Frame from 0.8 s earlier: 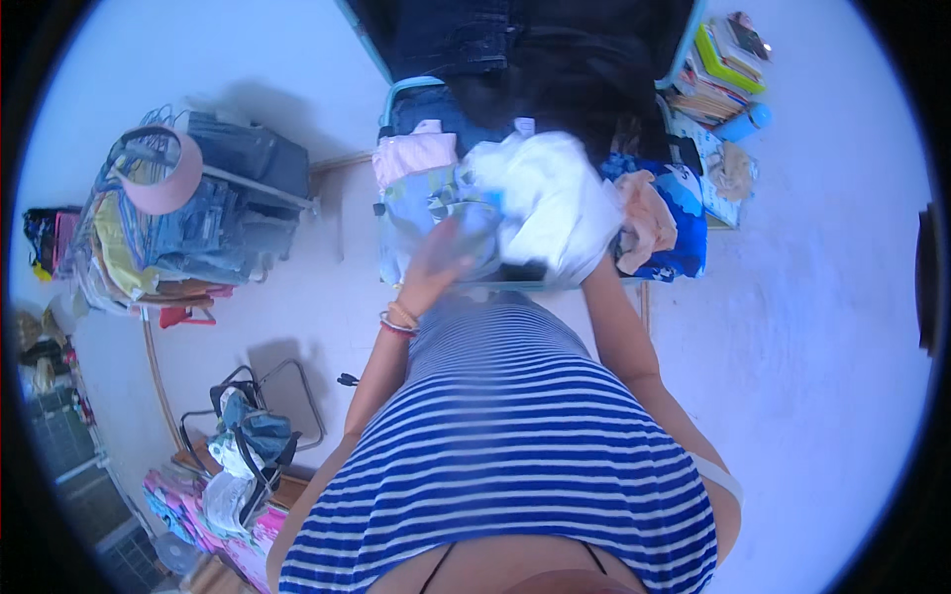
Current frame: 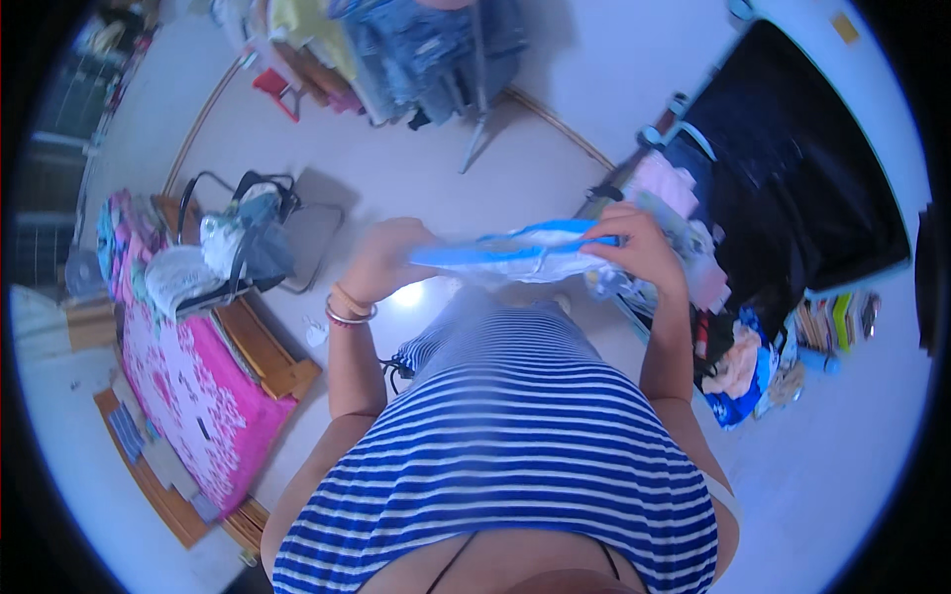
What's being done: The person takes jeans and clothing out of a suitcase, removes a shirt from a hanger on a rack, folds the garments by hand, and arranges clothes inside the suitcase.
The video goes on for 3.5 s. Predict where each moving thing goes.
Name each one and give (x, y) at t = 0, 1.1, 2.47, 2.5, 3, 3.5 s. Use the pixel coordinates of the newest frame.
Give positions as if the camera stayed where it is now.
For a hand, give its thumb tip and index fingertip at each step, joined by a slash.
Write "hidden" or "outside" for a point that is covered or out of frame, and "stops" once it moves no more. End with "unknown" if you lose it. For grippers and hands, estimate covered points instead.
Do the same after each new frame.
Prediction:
white garment with blue trim: (517, 255) (332, 138) (199, 118) (200, 117) (190, 101) (180, 54)
left hand: (444, 271)/(437, 252) (330, 176)/(325, 174) (179, 117)/(175, 120) (180, 119)/(173, 124) (188, 100)/(191, 103) (163, 90)/(164, 87)
right hand: (591, 249)/(591, 236) (310, 96)/(319, 89) (220, 112)/(219, 116) (218, 111)/(217, 115) (189, 87)/(189, 81) (179, 54)/(177, 55)

